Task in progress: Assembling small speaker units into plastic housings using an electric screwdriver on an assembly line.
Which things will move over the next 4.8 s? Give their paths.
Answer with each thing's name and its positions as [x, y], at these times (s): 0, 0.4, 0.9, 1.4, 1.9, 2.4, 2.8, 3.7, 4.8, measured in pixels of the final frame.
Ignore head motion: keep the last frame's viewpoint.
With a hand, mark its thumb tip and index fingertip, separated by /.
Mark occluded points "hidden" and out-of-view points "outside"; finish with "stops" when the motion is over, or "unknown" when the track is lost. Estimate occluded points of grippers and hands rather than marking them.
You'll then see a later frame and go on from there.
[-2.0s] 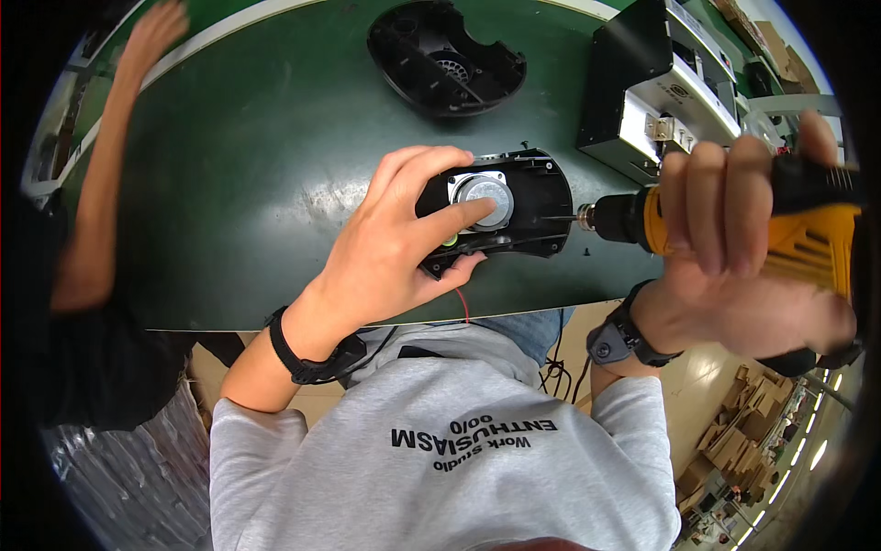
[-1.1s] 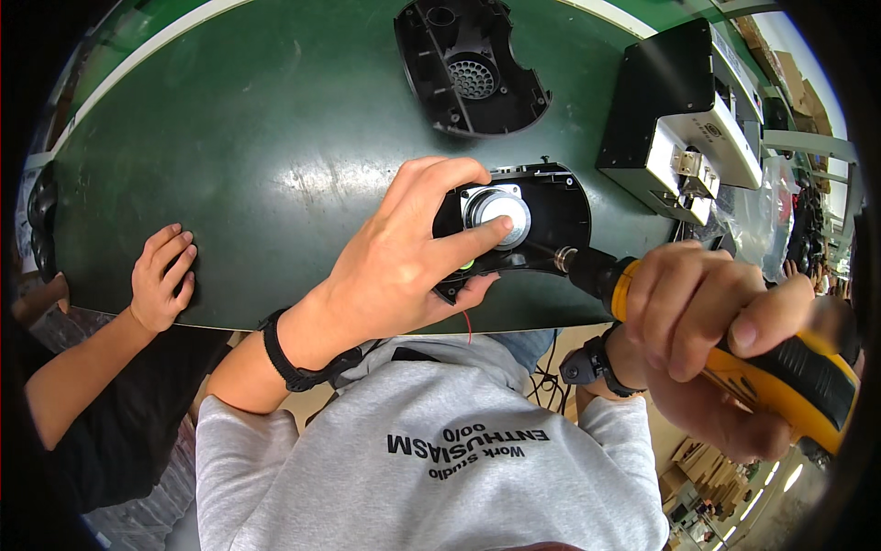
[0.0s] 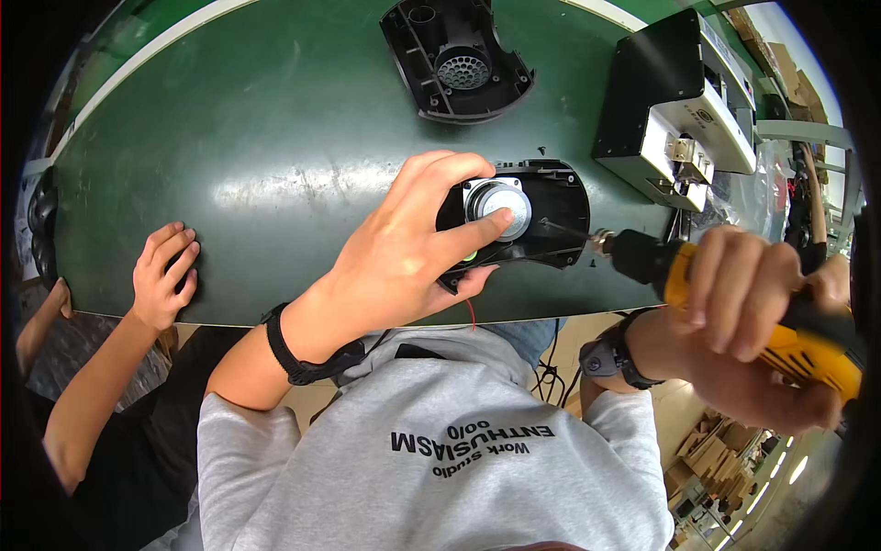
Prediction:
yellow electric screwdriver: [736, 306] [734, 324] [700, 271] [681, 275] [651, 300] [688, 287] [685, 302] [719, 311] [744, 328]
black plastic housing with red wire: [520, 218] [525, 223] [538, 232] [541, 227] [540, 222] [552, 232] [552, 229] [559, 225] [550, 233]
round silver speaker unit: [497, 209] [499, 213] [507, 225] [505, 225] [504, 223] [519, 232] [519, 227] [531, 225] [530, 229]
left hand: [473, 268]/[513, 220] [495, 256]/[495, 219] [496, 270]/[508, 251] [505, 272]/[510, 255] [501, 278]/[498, 260] [513, 281]/[516, 259] [522, 276]/[516, 260] [522, 273]/[526, 253] [518, 264]/[538, 237]

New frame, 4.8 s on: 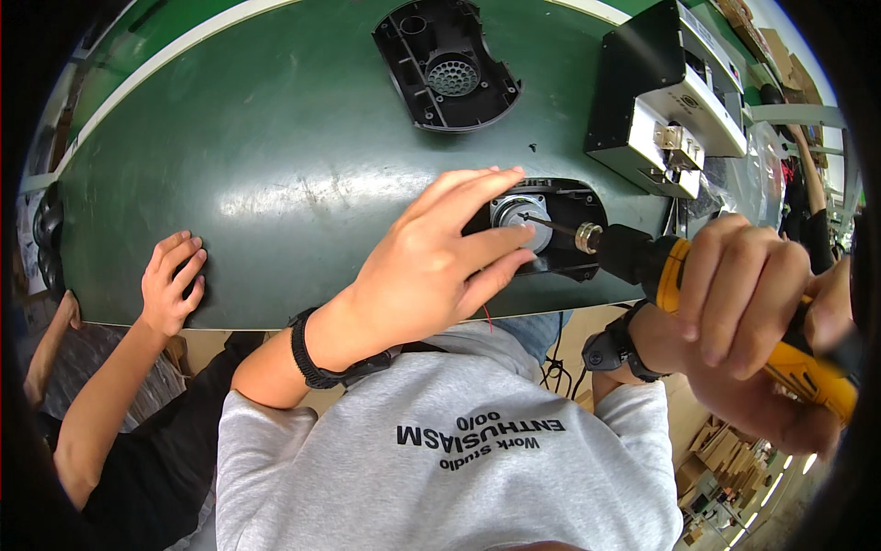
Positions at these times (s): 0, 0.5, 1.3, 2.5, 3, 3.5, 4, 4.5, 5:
yellow electric screwdriver: [736, 303] [747, 331] hidden hidden hidden hidden hidden hidden hidden
black plastic housing with red wire: [544, 227] [548, 220] [500, 228] [513, 219] [513, 219] [513, 219] [491, 244] [443, 203] [309, 114]
round silver speaker unit: [522, 223] [538, 220] [549, 207] [277, 282] [363, 173] hidden hidden hidden hidden
black plastic housing with red wire: hidden hidden hidden hidden [799, 167] [799, 167] [795, 157] [790, 148] [734, 421]
round silver speaker unit: hidden hidden hidden hidden hidden [693, 86] [718, 144] [740, 241] [734, 385]
left hand: [513, 258]/[530, 231] [517, 253]/[541, 231] [460, 217]/[463, 204] [405, 292]/[403, 283] [600, 249]/[603, 240] [522, 310]/[541, 296] [513, 294]/[488, 184] [453, 253]/[430, 190] [350, 155]/[289, 107]

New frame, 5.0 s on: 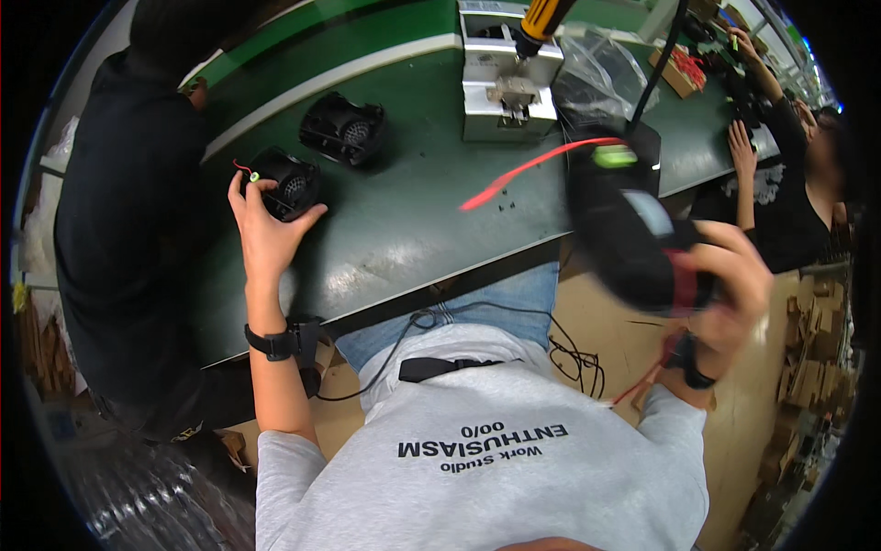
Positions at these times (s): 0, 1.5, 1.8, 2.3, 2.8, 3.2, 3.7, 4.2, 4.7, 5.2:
yellow electric screwdriver: [544, 17] [553, 50] [473, 113] [457, 139] [467, 141] [520, 115] [488, 98] [451, 112] [452, 120] [459, 120]
black plastic housing with red wire: [636, 223] [398, 194] [395, 181] [395, 182] [400, 182] [402, 181] [406, 185] [424, 199] [418, 193] [416, 189]
round silver speaker unit: [647, 214] [420, 200] [415, 195] [414, 195] [414, 194] [415, 193] [418, 193] [433, 200] [425, 194] [421, 188]
left hand: [316, 207]/[271, 185] [421, 236]/[426, 202] [425, 238]/[428, 200] [427, 240]/[426, 201] [427, 240]/[425, 203] [434, 240]/[425, 197] [441, 247]/[438, 222] [462, 269]/[465, 245] [465, 262]/[469, 229] [460, 247]/[455, 236]
right hand: [702, 268]/[690, 249] [555, 43]/outside [499, 86]/[454, 44] [480, 127]/[442, 90] [487, 123]/[447, 93] [612, 87]/[557, 75] [531, 35]/[451, 13] [441, 61]/[370, 40] [424, 82]/[363, 65] [402, 95]/[349, 76]

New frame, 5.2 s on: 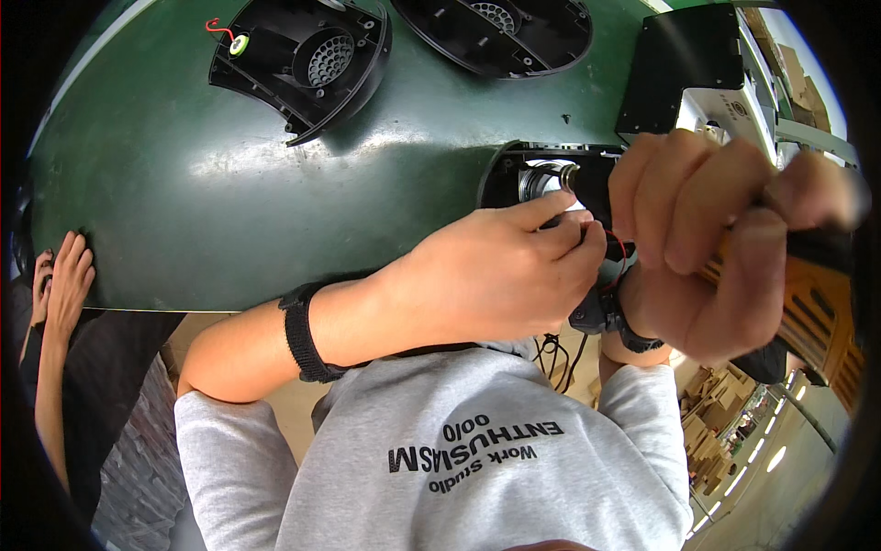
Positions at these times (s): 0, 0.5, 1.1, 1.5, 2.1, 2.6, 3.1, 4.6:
yellow electric screwdriver: [723, 241] [798, 208] [841, 184] stops
black plastic housing with red wire: [553, 196] [558, 199] [558, 199] [563, 200] [549, 194] [552, 181] [548, 187] [523, 193]
left hand: [546, 275]/[551, 263] [533, 287]/[553, 274] [473, 143]/[501, 130] [468, 141]/[485, 129] [462, 146]/[461, 147] [472, 126]/[488, 122] [548, 97]/[572, 93] [620, 170]/[641, 111]

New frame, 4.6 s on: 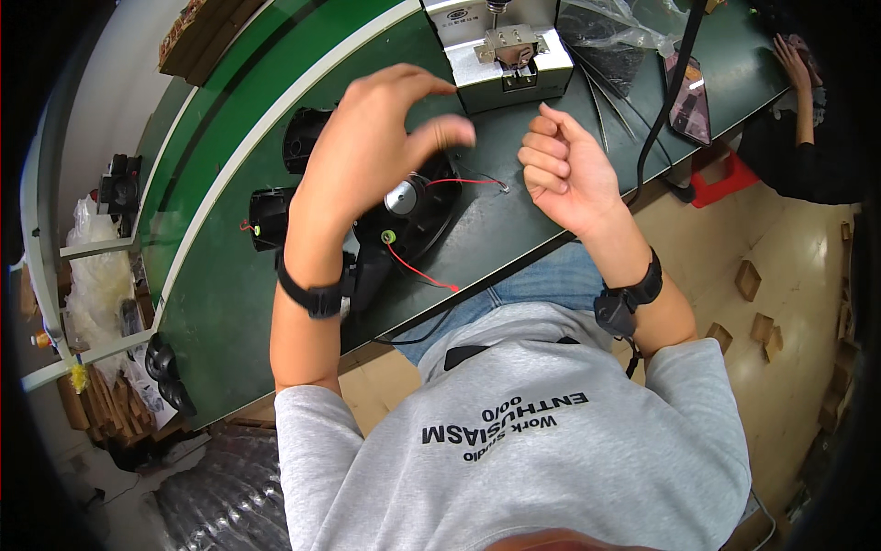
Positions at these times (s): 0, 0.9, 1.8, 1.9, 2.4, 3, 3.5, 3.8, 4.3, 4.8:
black plastic housing with red wire: [273, 218] [273, 218] [273, 218] [273, 218] [273, 218] [273, 218] [273, 218] [273, 218] [273, 218] [326, 235]
black plastic housing with red wire: [410, 209] [358, 255] [375, 255] [371, 256] [352, 238] [405, 228] [458, 188] [472, 190] [466, 183] [452, 176]
round silver speaker unit: [401, 197] [319, 260] [313, 264] [312, 260] [295, 260] [245, 294] [172, 202] [160, 153] stops
left hand: [466, 137]/[442, 89] [362, 281]/[380, 211] [391, 283]/[364, 223] [394, 290]/[358, 233] [352, 261]/[341, 237] [333, 259]/[315, 214] [191, 176]/[207, 178] [176, 171]/[193, 166] [221, 159]/[225, 147] [343, 255]/[312, 201]
right hand: [552, 105]/[553, 125] [440, 131]/[444, 126] outside outside [413, 169]/[407, 139] [435, 192]/[413, 169] [481, 150]/[473, 134] [491, 152]/[487, 139] [485, 147]/[478, 133] [482, 162]/[466, 122]

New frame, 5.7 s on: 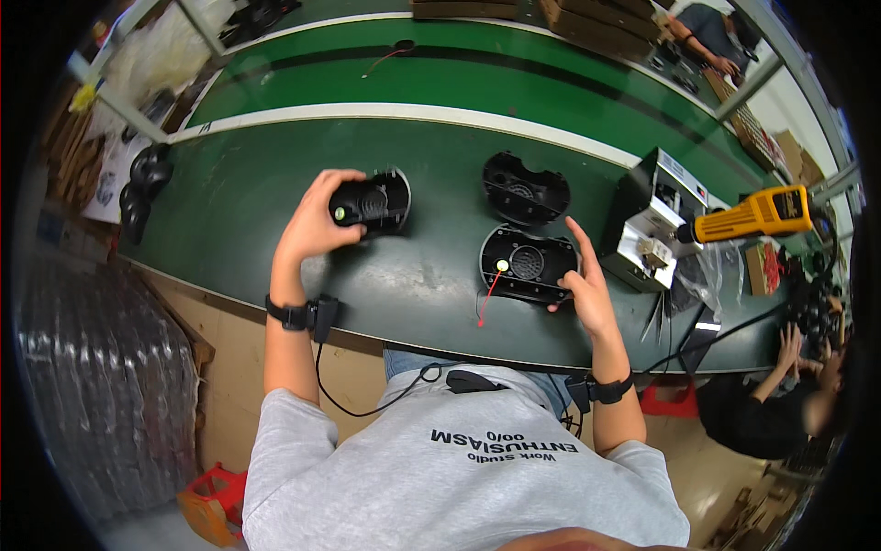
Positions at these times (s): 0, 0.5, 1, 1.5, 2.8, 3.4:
black plastic housing with red wire: [370, 202] [361, 176] stops
black plastic housing with red wire: [530, 266] [483, 233] [431, 243] [437, 243] stops
round silver speaker unit: [403, 45] [403, 45] [429, 47] [433, 46] [353, 70] [403, 67]
left hand: [359, 227]/[363, 178] [381, 96]/[375, 69] [406, 89]/[395, 88] [426, 86]/[423, 75] [370, 16]/[369, 23] [415, 19]/[406, 22]
right hand: [562, 280]/[570, 219] [515, 224]/[536, 175] [485, 203]/[503, 171] [489, 200]/[501, 171] [507, 193]/[512, 173] [500, 197]/[507, 176]

